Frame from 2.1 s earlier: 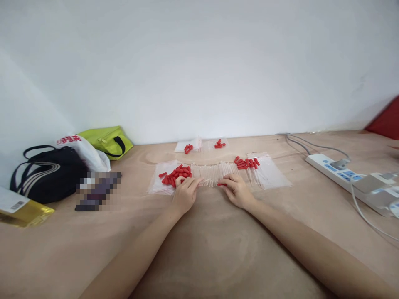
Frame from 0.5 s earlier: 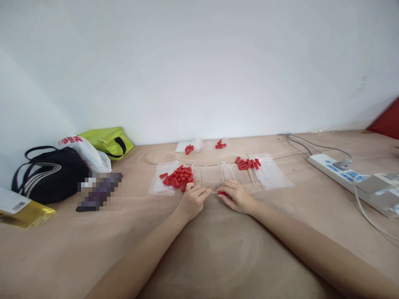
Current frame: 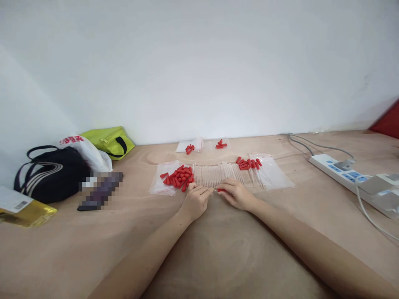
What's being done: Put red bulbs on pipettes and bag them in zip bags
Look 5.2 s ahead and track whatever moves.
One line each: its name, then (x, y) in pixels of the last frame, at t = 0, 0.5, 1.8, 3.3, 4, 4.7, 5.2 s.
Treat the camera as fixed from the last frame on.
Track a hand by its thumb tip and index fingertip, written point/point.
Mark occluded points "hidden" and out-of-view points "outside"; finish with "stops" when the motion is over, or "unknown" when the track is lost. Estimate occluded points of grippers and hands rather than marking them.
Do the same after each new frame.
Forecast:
red rubber bulb: (221, 190) (249, 155) hidden hidden hidden hidden hidden
clear glass pipette: (210, 190) (248, 171) hidden hidden hidden hidden hidden
red rubber bulb: hidden hidden hidden (231, 173) (220, 189) (220, 194) (219, 194)
clear glass pipette: hidden hidden hidden (209, 172) (209, 189) (209, 194) (209, 193)
left hand: (210, 193)/(216, 192) (213, 193)/(213, 186) (215, 183)/(213, 181) (210, 170)/(212, 174) (206, 192)/(215, 189) (208, 196)/(217, 190) (210, 195)/(218, 192)
right hand: (220, 193)/(215, 192) (246, 159)/(243, 153) (245, 167)/(245, 169) (233, 176)/(228, 173) (220, 191)/(214, 189) (218, 197)/(215, 197) (216, 197)/(214, 196)

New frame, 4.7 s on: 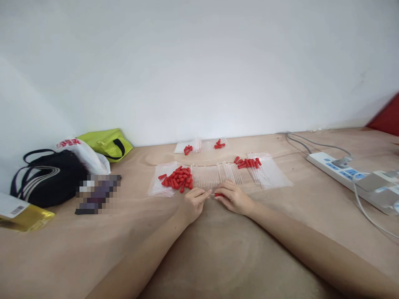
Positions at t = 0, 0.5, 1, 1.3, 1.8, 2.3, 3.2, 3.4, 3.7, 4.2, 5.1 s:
red rubber bulb: (219, 194) (218, 194) (222, 176) (247, 162) (244, 166) hidden hidden hidden (242, 170) stops
clear glass pipette: (208, 194) (208, 194) (214, 189) (248, 178) hidden hidden hidden hidden (249, 180) stops
red rubber bulb: hidden hidden hidden hidden hidden hidden (239, 171) (239, 169) (226, 180) (218, 191) (219, 196)
clear glass pipette: hidden hidden hidden hidden hidden hidden hidden hidden (208, 180) (207, 192) (208, 197)
left hand: (207, 196)/(216, 191) (208, 196)/(217, 192) (214, 196)/(214, 194) (214, 198)/(215, 192) (214, 198)/(215, 197) (213, 199)/(215, 197) (222, 169)/(218, 169) (221, 164)/(219, 166) (207, 182)/(208, 184) (205, 195)/(209, 196) (208, 197)/(210, 202)
right hand: (216, 198)/(214, 197) (215, 198)/(213, 197) (218, 182)/(219, 172) (239, 166)/(243, 161) (244, 170)/(247, 165) (241, 166)/(240, 167) (240, 173)/(238, 172) (240, 172)/(237, 167) (229, 183)/(222, 179) (219, 195)/(212, 192) (218, 200)/(214, 199)

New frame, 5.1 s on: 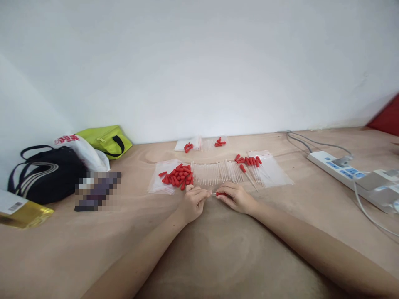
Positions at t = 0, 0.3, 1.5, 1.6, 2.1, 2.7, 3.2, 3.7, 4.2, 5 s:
red rubber bulb: (219, 194) (220, 194) (249, 160) (248, 161) (246, 163) hidden hidden hidden hidden hidden
clear glass pipette: (209, 194) (209, 194) (255, 175) (254, 176) hidden hidden hidden hidden hidden hidden
red rubber bulb: hidden hidden hidden hidden hidden (239, 157) (238, 189) (236, 186) (222, 184) (220, 188)
clear glass pipette: hidden hidden hidden hidden hidden hidden hidden (228, 171) (205, 185) (209, 190)
left hand: (208, 195)/(211, 200) (209, 195)/(212, 200) (208, 193)/(209, 185) (208, 193)/(209, 185) (208, 193)/(209, 187) (208, 194)/(209, 187) (229, 170)/(222, 169) (229, 164)/(226, 164) (201, 189)/(205, 187) (203, 193)/(212, 190)
right hand: (219, 198)/(215, 197) (218, 198)/(215, 197) (247, 164)/(250, 159) (245, 165)/(249, 160) (244, 164)/(247, 162) (240, 156)/(238, 156) (234, 191)/(234, 190) (233, 189)/(233, 187) (223, 187)/(219, 185) (220, 191)/(217, 191)

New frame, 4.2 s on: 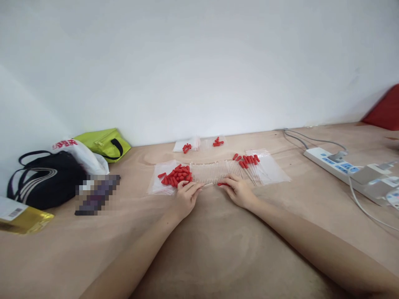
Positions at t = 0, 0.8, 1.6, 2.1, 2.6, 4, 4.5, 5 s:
red rubber bulb: (221, 184) (219, 188) (220, 195) (218, 194) (243, 153) hidden hidden hidden
clear glass pipette: (203, 185) (207, 189) (209, 195) (208, 195) (238, 170) hidden hidden hidden
red rubber bulb: hidden hidden hidden hidden hidden (237, 156) (228, 177) (225, 181)
left hand: (200, 189)/(204, 187) (202, 193)/(210, 189) (204, 197)/(214, 195) (208, 196)/(215, 194) (210, 195)/(210, 183) (210, 195)/(210, 187) (191, 169)/(188, 169) (195, 163)/(194, 162)
right hand: (222, 186)/(218, 185) (218, 190)/(215, 191) (216, 198)/(216, 198) (216, 197)/(214, 196) (238, 158)/(241, 144) (237, 156)/(240, 156) (231, 181)/(228, 178) (227, 184)/(221, 182)

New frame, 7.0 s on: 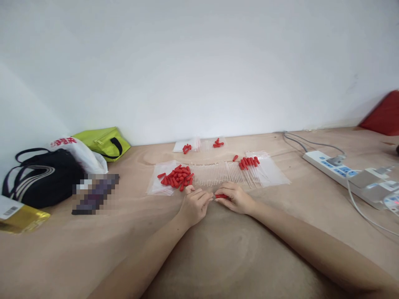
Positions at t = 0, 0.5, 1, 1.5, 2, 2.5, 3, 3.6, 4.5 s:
red rubber bulb: (220, 196) (224, 188) (246, 151) (246, 159) hidden hidden hidden hidden hidden
clear glass pipette: (209, 197) (211, 191) (246, 169) (251, 175) hidden hidden hidden hidden hidden
red rubber bulb: (235, 158) (235, 158) (235, 158) (235, 158) (235, 158) (233, 157) (228, 190) (227, 196) (217, 188)
clear glass pipette: hidden hidden hidden hidden hidden hidden hidden (202, 174) (204, 188)
left hand: (211, 197)/(213, 199) (208, 192)/(210, 192) (210, 194)/(211, 188) (209, 193)/(210, 192) (192, 183)/(189, 181) (192, 184)/(189, 183) (202, 174)/(198, 173) (203, 172)/(198, 172) (200, 191)/(206, 189)
right hand: (217, 200)/(215, 200) (220, 193)/(220, 188) (243, 154)/(242, 148) (242, 159)/(243, 155) (239, 159)/(234, 158) (233, 159)/(235, 158) (232, 192)/(231, 193) (229, 198)/(229, 199) (218, 192)/(211, 188)

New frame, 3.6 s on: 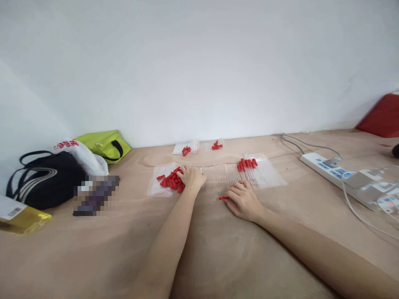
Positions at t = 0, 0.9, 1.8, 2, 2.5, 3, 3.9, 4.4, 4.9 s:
red rubber bulb: (224, 198) (214, 190) (216, 196) (217, 199) (218, 198) (219, 201) (224, 179) (248, 158) (243, 160)
clear glass pipette: (201, 176) (202, 190) (207, 196) (207, 200) (207, 199) (208, 203) (213, 190) (254, 173) (249, 177)
left hand: (202, 173)/(197, 174) (199, 192)/(205, 191) (204, 198)/(208, 198) (205, 200)/(209, 200) (207, 200)/(209, 201) (206, 203)/(207, 207) (207, 200)/(209, 192) (208, 202)/(211, 199) (207, 202)/(210, 199)
right hand: (227, 199)/(227, 201) (216, 193)/(210, 190) (216, 199)/(212, 198) (214, 203)/(212, 202) (215, 202)/(216, 202) (216, 206)/(215, 205) (221, 179)/(218, 170) (247, 162)/(246, 154) (239, 160)/(239, 161)

